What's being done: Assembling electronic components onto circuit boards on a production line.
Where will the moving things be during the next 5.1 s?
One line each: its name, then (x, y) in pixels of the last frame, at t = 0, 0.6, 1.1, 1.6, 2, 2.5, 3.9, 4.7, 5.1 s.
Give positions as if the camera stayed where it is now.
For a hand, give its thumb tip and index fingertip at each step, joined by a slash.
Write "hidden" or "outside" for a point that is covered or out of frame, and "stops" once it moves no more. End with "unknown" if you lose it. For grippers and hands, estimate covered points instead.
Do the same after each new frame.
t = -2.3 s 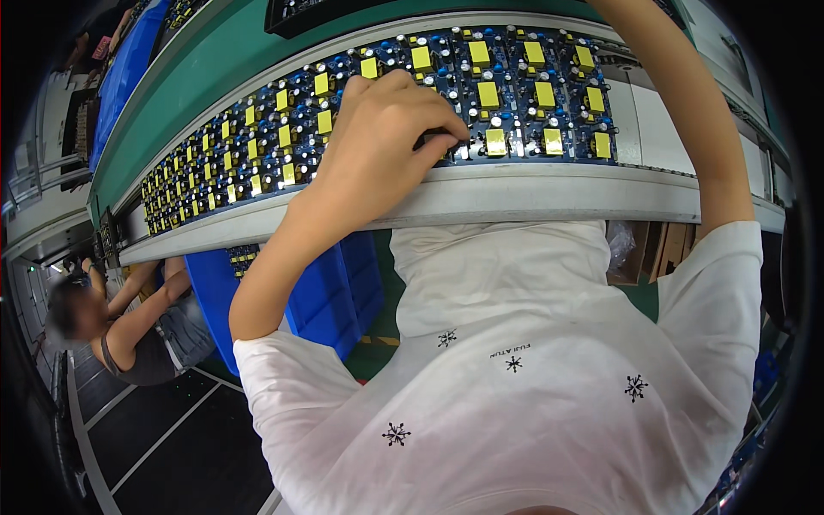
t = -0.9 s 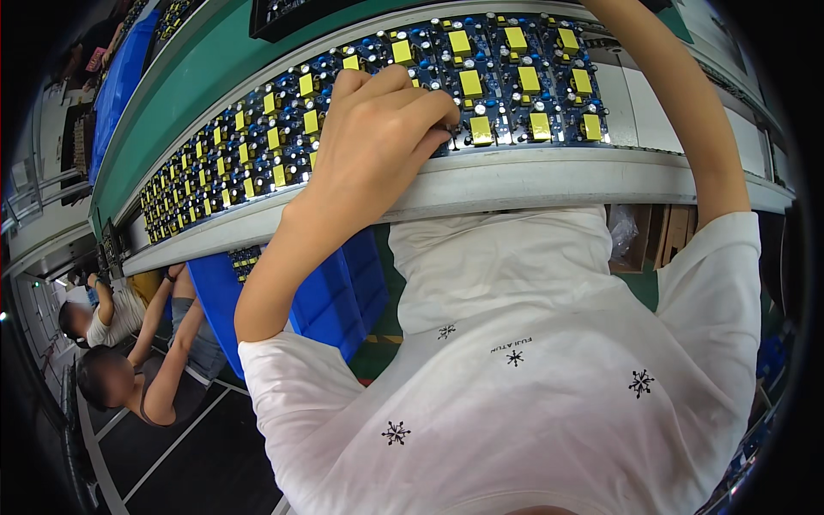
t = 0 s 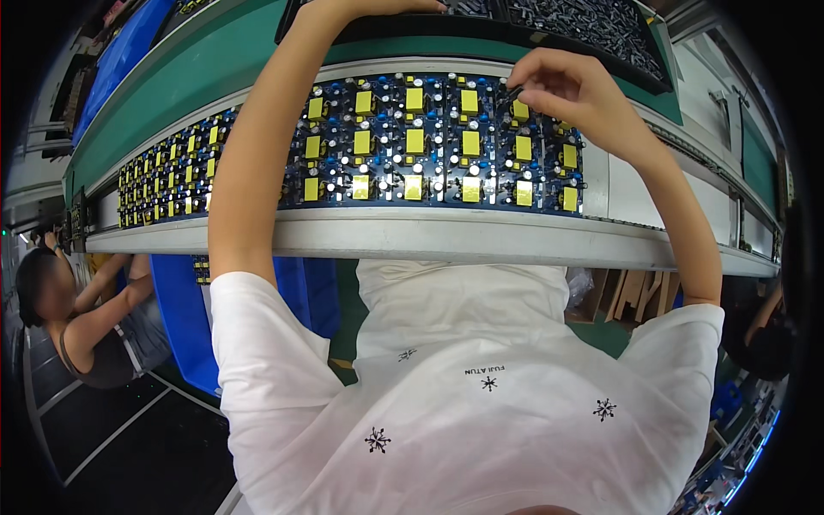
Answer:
small black cylindrical capacitor: (512, 94) (491, 97) (487, 97) hidden hidden hidden hidden hidden hidden
small black cylindrical capacitor: hidden hidden hidden (441, 50) (458, 94) (482, 127) hidden hidden hidden
small black cylindrical capacitor: hidden hidden hidden hidden hidden hidden (516, 69) (485, 184) (479, 180)
small black cylindrical capacitor: hidden hidden hidden hidden hidden hidden hidden (459, 39) (439, 61)
left hand: outside outside outside (432, 47)/(444, 44) (448, 91)/(450, 88) (475, 136)/(467, 121) (435, 7)/outside (445, 44)/(448, 25) (433, 70)/(431, 53)
right hand: (523, 93)/(514, 90) (501, 96)/(494, 81) (497, 98)/(490, 85) (483, 67)/(481, 52) (451, 3)/outside (452, 9)/outside (523, 74)/(518, 68) (496, 190)/(495, 178) (489, 187)/(490, 174)

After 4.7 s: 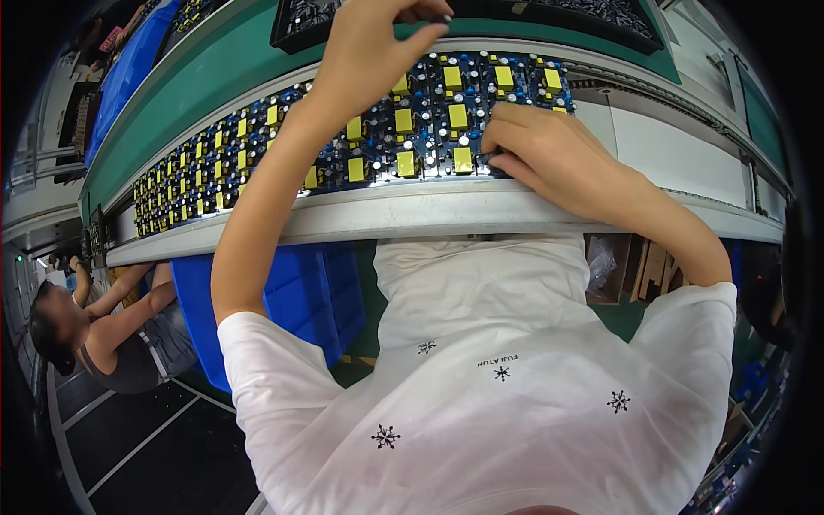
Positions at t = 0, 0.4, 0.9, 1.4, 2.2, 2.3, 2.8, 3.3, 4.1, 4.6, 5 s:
small black cylindrical capacitor: (443, 19) (426, 42) (422, 44) (516, 75) (511, 77) (512, 76) (513, 84) hidden hidden hidden hidden
small black cylindrical capacitor: hidden hidden hidden hidden hidden hidden hidden (530, 62) (528, 116) stops
left hand: (430, 26)/(430, 8) (421, 51)/(417, 35) (418, 52)/(414, 43) (501, 72)/(507, 68) (501, 74)/(505, 71) (500, 74)/(506, 71) (506, 83)/(506, 73) outside (434, 40)/(437, 26) (424, 37)/(423, 23) (423, 41)/(421, 27)
right hand: (499, 163)/(497, 150) (493, 160)/(492, 148) (488, 138)/(479, 122) outside outside outside outside (539, 71)/(534, 60) (537, 117)/(532, 102) stops

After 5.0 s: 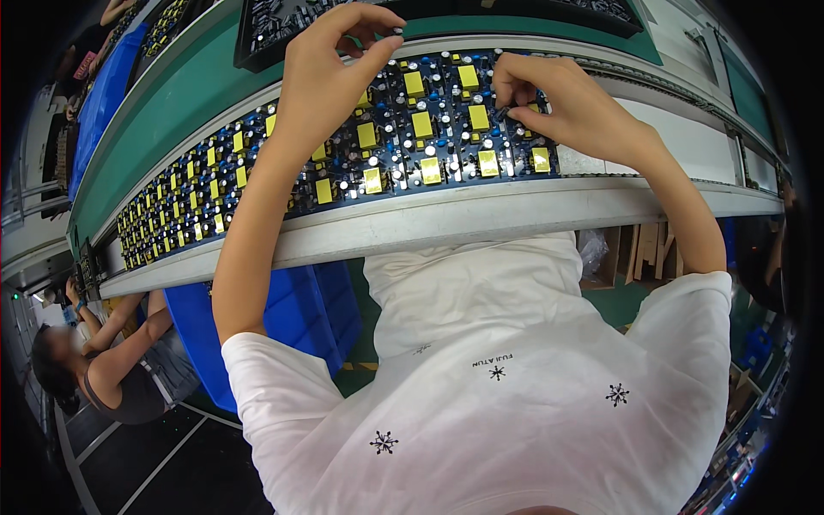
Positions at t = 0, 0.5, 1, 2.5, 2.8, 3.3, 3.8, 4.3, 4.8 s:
small black cylindrical capacitor: (398, 31) (409, 41) (426, 62) hidden hidden (443, 81) (470, 97) (482, 153) (482, 152)
left hand: (389, 44)/(386, 29) (397, 54)/(394, 38) (417, 72)/(415, 57) (430, 78)/(427, 64) (429, 78)/(426, 64) (431, 87)/(428, 72) (454, 108)/(457, 92) (470, 149)/(474, 143) (471, 149)/(475, 147)
right hand: (512, 114)/(512, 97) (514, 114)/(518, 97) (509, 113)/(514, 95) (520, 108)/(513, 93) (515, 111)/(510, 93) (505, 116)/(497, 97) outside outside outside

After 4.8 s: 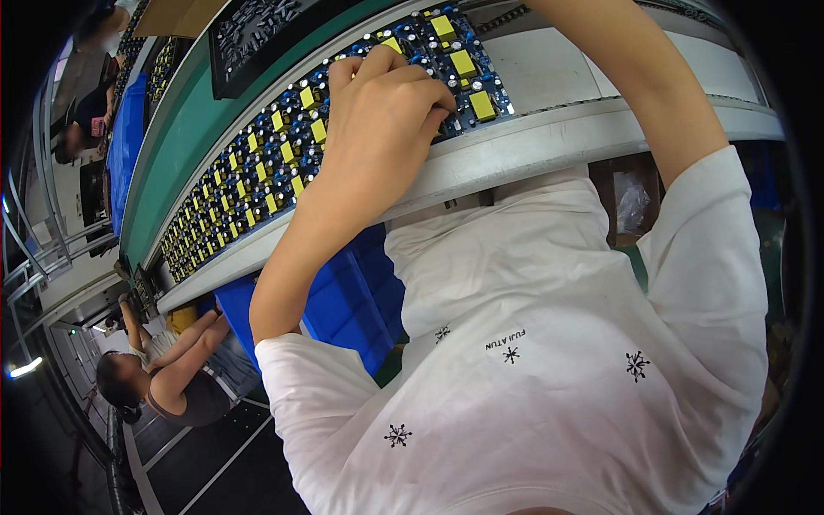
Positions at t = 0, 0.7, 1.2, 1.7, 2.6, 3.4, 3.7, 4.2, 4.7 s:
small black cylindrical capacitor: hidden hidden hidden outside (487, 33) hidden hidden hidden hidden
small black cylindrical capacitor: hidden hidden hidden hidden outside (392, 18) (479, 52) (478, 64) hidden
left hand: (436, 110)/(440, 108) (435, 108)/(441, 87) (440, 113)/(446, 97) (402, 35)/(396, 25) outside (384, 25)/(388, 15) (459, 51)/(465, 44) (465, 66)/(471, 61) (455, 59)/(469, 55)
right hand: outside outside outside outside (496, 35)/(490, 26) (474, 28)/(465, 15) outside outside outside

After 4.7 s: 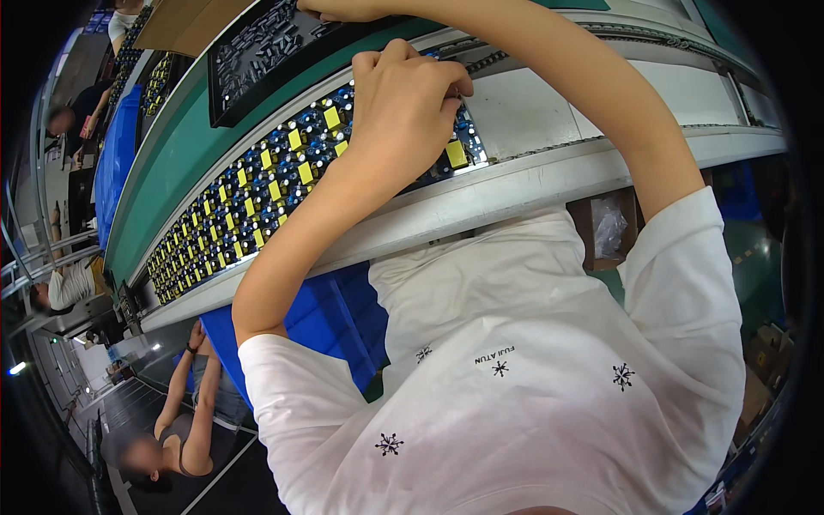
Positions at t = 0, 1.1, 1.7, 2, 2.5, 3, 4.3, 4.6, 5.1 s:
small black cylindrical capacitor: hidden (518, 126) (513, 147) (505, 147) (500, 153) hidden hidden hidden hidden
left hand: (447, 99)/(460, 96) (319, 84)/(308, 59) (333, 91)/(329, 67) (331, 87)/(330, 68) (337, 86)/(341, 73) (363, 85)/(363, 85) (374, 177)/(389, 145) (344, 119)/(354, 112) (357, 104)/(371, 97)
right hand: (324, 15)/(330, 11) (528, 134)/(519, 121) (532, 152)/(514, 137) (520, 151)/(502, 132) (513, 157)/(495, 141) (484, 87)/(463, 81) (488, 161)/(469, 162) (499, 154)/(473, 154) (518, 111)/(492, 111)

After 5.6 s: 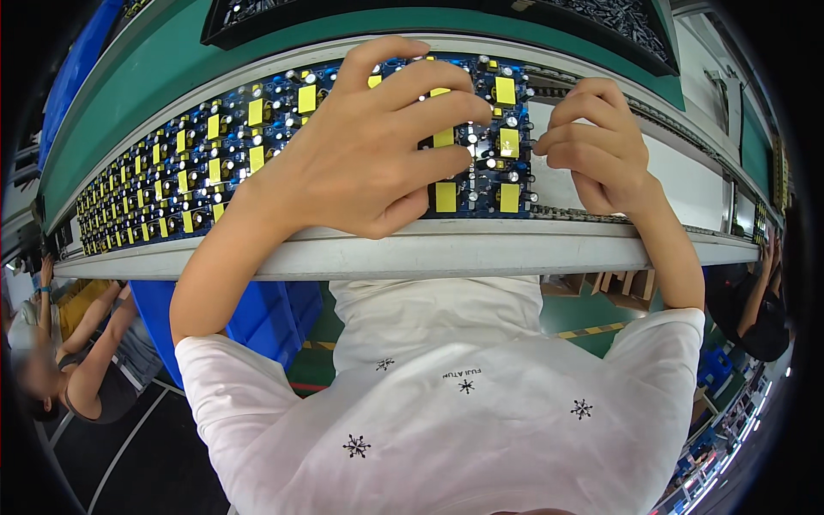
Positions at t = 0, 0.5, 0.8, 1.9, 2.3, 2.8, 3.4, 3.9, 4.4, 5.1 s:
blue circuit board panel with yellow transformers: hidden (743, 214) (743, 214) (733, 185) (726, 188) (695, 177) (623, 156) (610, 151) stops
left hand: (404, 180)/(445, 162) (409, 172)/(448, 158) (405, 142)/(456, 130) (406, 52)/(434, 49) (412, 61)/(442, 59) (425, 76)/(466, 71) (431, 72)/(476, 64) (426, 71)/(469, 62) (354, 3)/outside outside
right hand: (570, 159)/(558, 158) (584, 124)/(565, 124) (597, 88)/(577, 79) (725, 191)/(739, 203) (712, 187)/(735, 195) (659, 201)/(697, 181) (548, 234)/(584, 177) (536, 228)/(571, 175) (593, 23)/outside outside

